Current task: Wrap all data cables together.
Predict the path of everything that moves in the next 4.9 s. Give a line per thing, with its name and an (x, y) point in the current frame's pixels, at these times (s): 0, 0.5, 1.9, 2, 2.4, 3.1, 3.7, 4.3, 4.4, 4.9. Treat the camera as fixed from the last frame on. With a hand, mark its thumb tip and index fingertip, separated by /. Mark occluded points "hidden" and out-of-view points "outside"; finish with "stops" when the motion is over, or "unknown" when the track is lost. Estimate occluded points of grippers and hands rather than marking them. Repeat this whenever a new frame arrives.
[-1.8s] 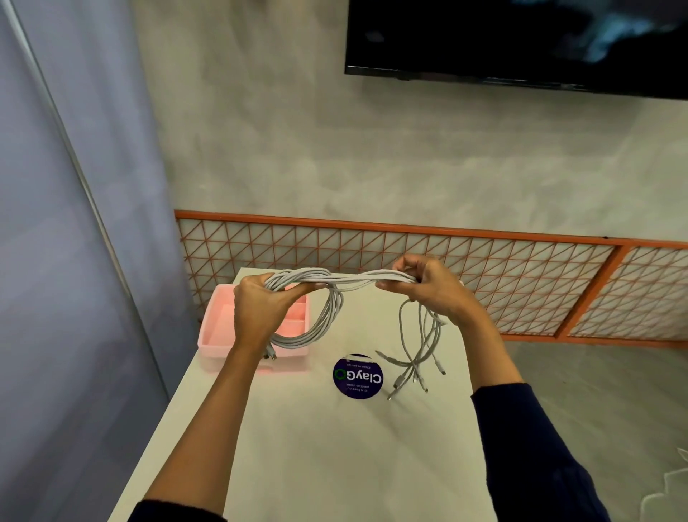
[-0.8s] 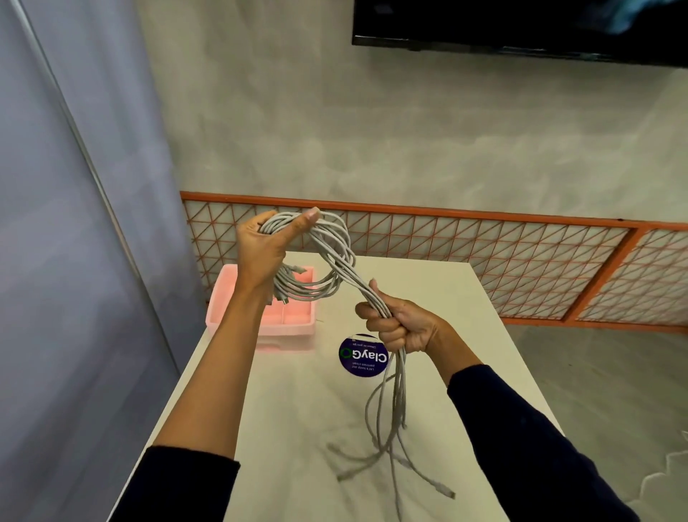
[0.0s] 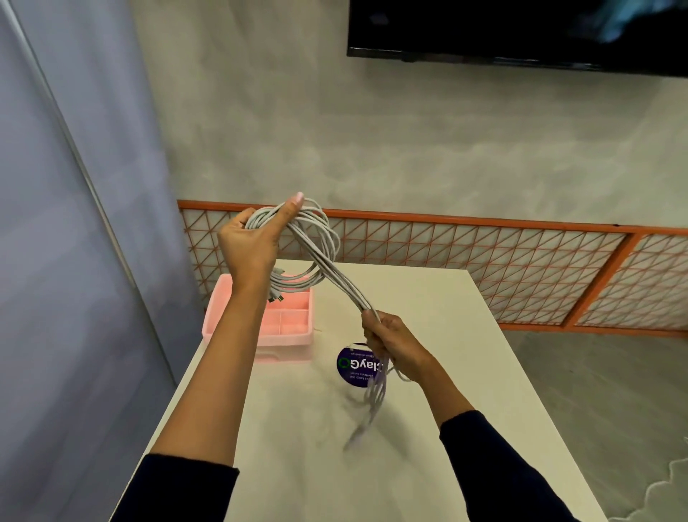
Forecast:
bundle of white data cables: (326, 265) (331, 266) (321, 285) (332, 288) (338, 292) (307, 263) (261, 250) (273, 242) (271, 239) (276, 245)
left hand: (300, 193)/(288, 210) (300, 191)/(289, 213) (312, 283)/(298, 281) (323, 308)/(293, 298) (332, 293)/(297, 312) (275, 265)/(270, 289) (233, 235)/(203, 249) (232, 210)/(217, 224) (229, 205)/(212, 221) (241, 214)/(221, 228)
right hand: (361, 310)/(376, 332) (369, 333)/(377, 341) (481, 240)/(467, 257) (489, 214)/(472, 233) (481, 190)/(465, 211) (403, 279)/(420, 297) (369, 299)/(379, 302) (396, 297)/(387, 317) (397, 304)/(391, 321) (405, 291)/(411, 326)

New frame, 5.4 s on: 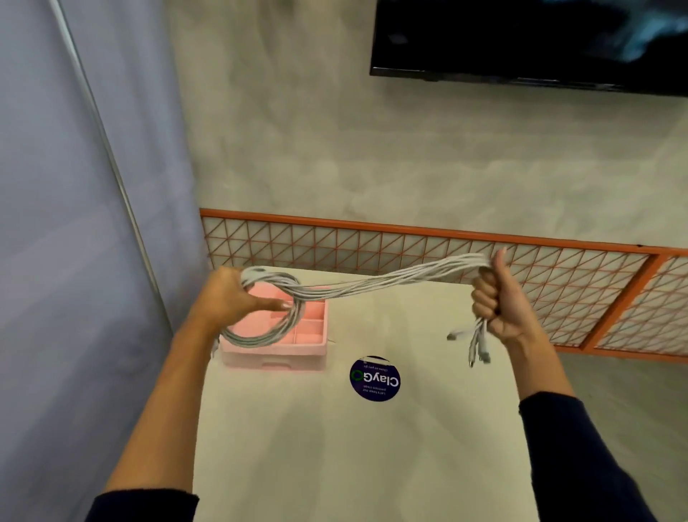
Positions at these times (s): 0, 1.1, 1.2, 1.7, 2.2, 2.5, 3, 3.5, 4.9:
bundle of white data cables: (301, 292) (362, 284) (366, 290) (386, 307) (377, 298) (373, 301) (373, 309) (361, 311) (293, 324)
left hand: (290, 304)/(254, 300) (356, 293)/(330, 315) (362, 299)/(331, 319) (370, 320)/(346, 337) (366, 297)/(350, 324) (356, 296)/(332, 323) (356, 301)/(343, 318) (345, 297)/(328, 310) (266, 301)/(233, 326)
right hand: (499, 250)/(501, 286) (463, 276)/(451, 312) (453, 277)/(439, 314) (444, 284)/(415, 308) (394, 285)/(351, 306) (372, 321)/(359, 319) (343, 345)/(356, 335) (329, 362)/(334, 368) (411, 328)/(420, 346)

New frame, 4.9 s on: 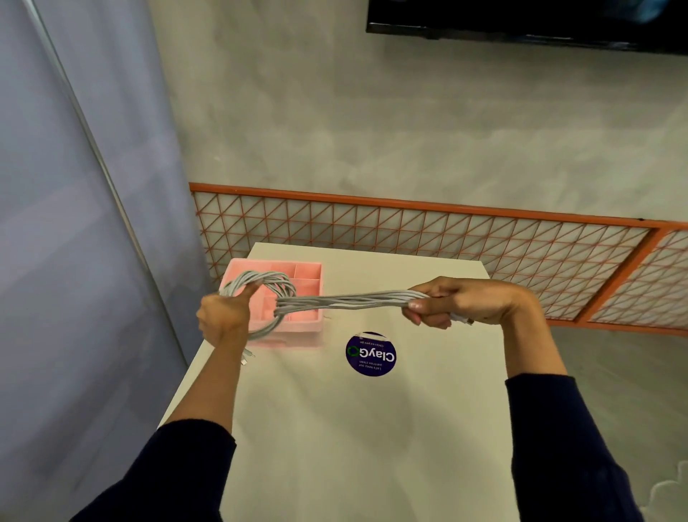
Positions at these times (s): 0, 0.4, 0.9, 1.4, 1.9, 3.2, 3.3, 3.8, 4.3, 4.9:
bundle of white data cables: (286, 301) (295, 274) (344, 241) (342, 259) (338, 255) (362, 259) (364, 260) (351, 284) (361, 280) (365, 295)
left hand: (259, 278)/(225, 303) (272, 232)/(254, 256) (334, 203)/(317, 222) (326, 226)/(311, 237) (318, 224)/(306, 231) (320, 264)/(334, 265) (330, 283)/(333, 278) (343, 267)/(343, 224) (335, 250)/(337, 257) (354, 264)/(348, 261)
right hand: (408, 305)/(416, 323) (415, 360)/(418, 364) (372, 338)/(356, 326) (315, 291)/(315, 303) (313, 274)/(319, 295) (378, 255)/(373, 278) (378, 255)/(374, 276) (354, 280)/(359, 295) (366, 264)/(387, 291) (371, 296)/(374, 310)

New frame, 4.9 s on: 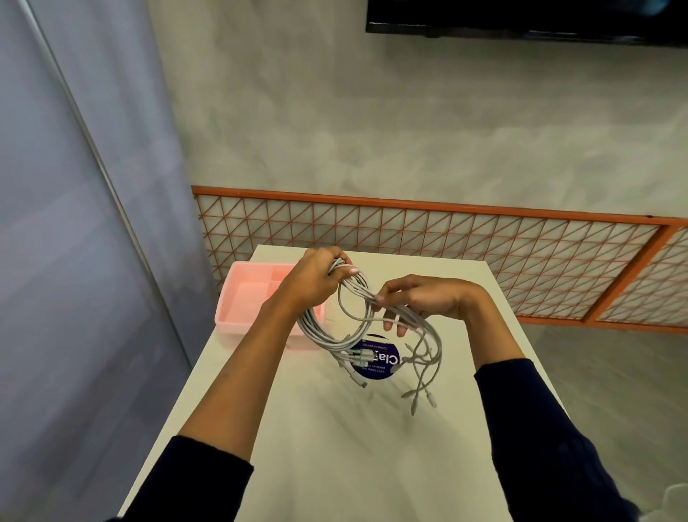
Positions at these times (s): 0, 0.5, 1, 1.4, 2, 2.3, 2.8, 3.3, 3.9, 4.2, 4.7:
bundle of white data cables: (367, 298) (357, 292) (362, 279) (356, 282) (359, 283) (366, 284) (344, 282) (344, 287) (347, 287) (351, 302) (327, 278)
left hand: (355, 267)/(349, 264) (344, 266)/(335, 263) (349, 275)/(344, 262) (348, 287)/(336, 270) (349, 278)/(337, 271) (356, 276)/(346, 268) (336, 272)/(327, 262) (345, 288)/(324, 275) (321, 281)/(339, 269) (361, 301)/(342, 296) (342, 262)/(319, 255)
right hand: (372, 299)/(375, 314) (358, 299)/(361, 311) (374, 268)/(396, 272) (364, 277)/(363, 264) (376, 267)/(399, 291) (381, 262)/(411, 281) (396, 276)/(401, 304) (394, 270)/(416, 290) (388, 255)/(412, 279) (395, 280)/(415, 287) (392, 295)/(396, 294)

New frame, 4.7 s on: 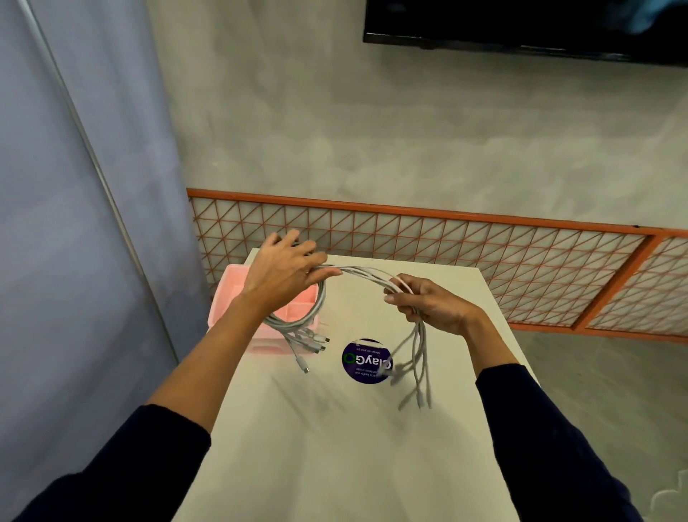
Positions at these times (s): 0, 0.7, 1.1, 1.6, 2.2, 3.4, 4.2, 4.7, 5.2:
bundle of white data cables: (323, 282) (312, 286) (322, 293) (380, 303) (388, 315) (383, 307) (383, 295) (384, 301) (377, 310)
left hand: (337, 266)/(315, 260) (325, 268)/(301, 265) (332, 275)/(314, 278) (387, 277)/(367, 290) (390, 288)/(376, 305) (381, 280)/(366, 285) (379, 267)/(358, 274) (378, 270)/(356, 278) (375, 278)/(354, 283)
right hand: (386, 300)/(390, 299) (405, 283)/(401, 309) (441, 255)/(441, 286) (435, 251)/(424, 275) (434, 270)/(405, 286) (425, 258)/(380, 275) (409, 259)/(410, 266) (386, 272)/(394, 275) (376, 287)/(370, 297)

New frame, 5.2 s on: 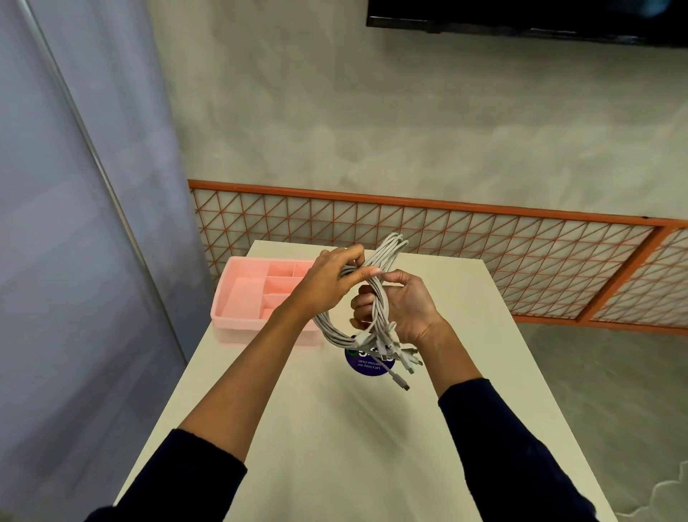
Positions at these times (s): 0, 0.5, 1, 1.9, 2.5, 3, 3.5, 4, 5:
bundle of white data cables: (380, 301) (369, 295) (355, 292) (347, 296) (337, 300) (335, 298) (336, 287) (343, 303) (351, 289)
left hand: (378, 270)/(356, 274) (374, 270)/(352, 275) (353, 258)/(340, 258) (336, 256)/(323, 256) (334, 266)/(317, 271) (317, 266)/(301, 279) (322, 239)/(315, 234) (343, 242)/(328, 244) (318, 251)/(317, 256)
right hand: (378, 278)/(373, 289) (358, 322)/(365, 316) (356, 303)/(373, 280) (349, 307)/(364, 279) (349, 294)/(346, 297) (391, 279)/(383, 286) (406, 311)/(415, 320) (329, 342)/(343, 347) (378, 269)/(378, 293)

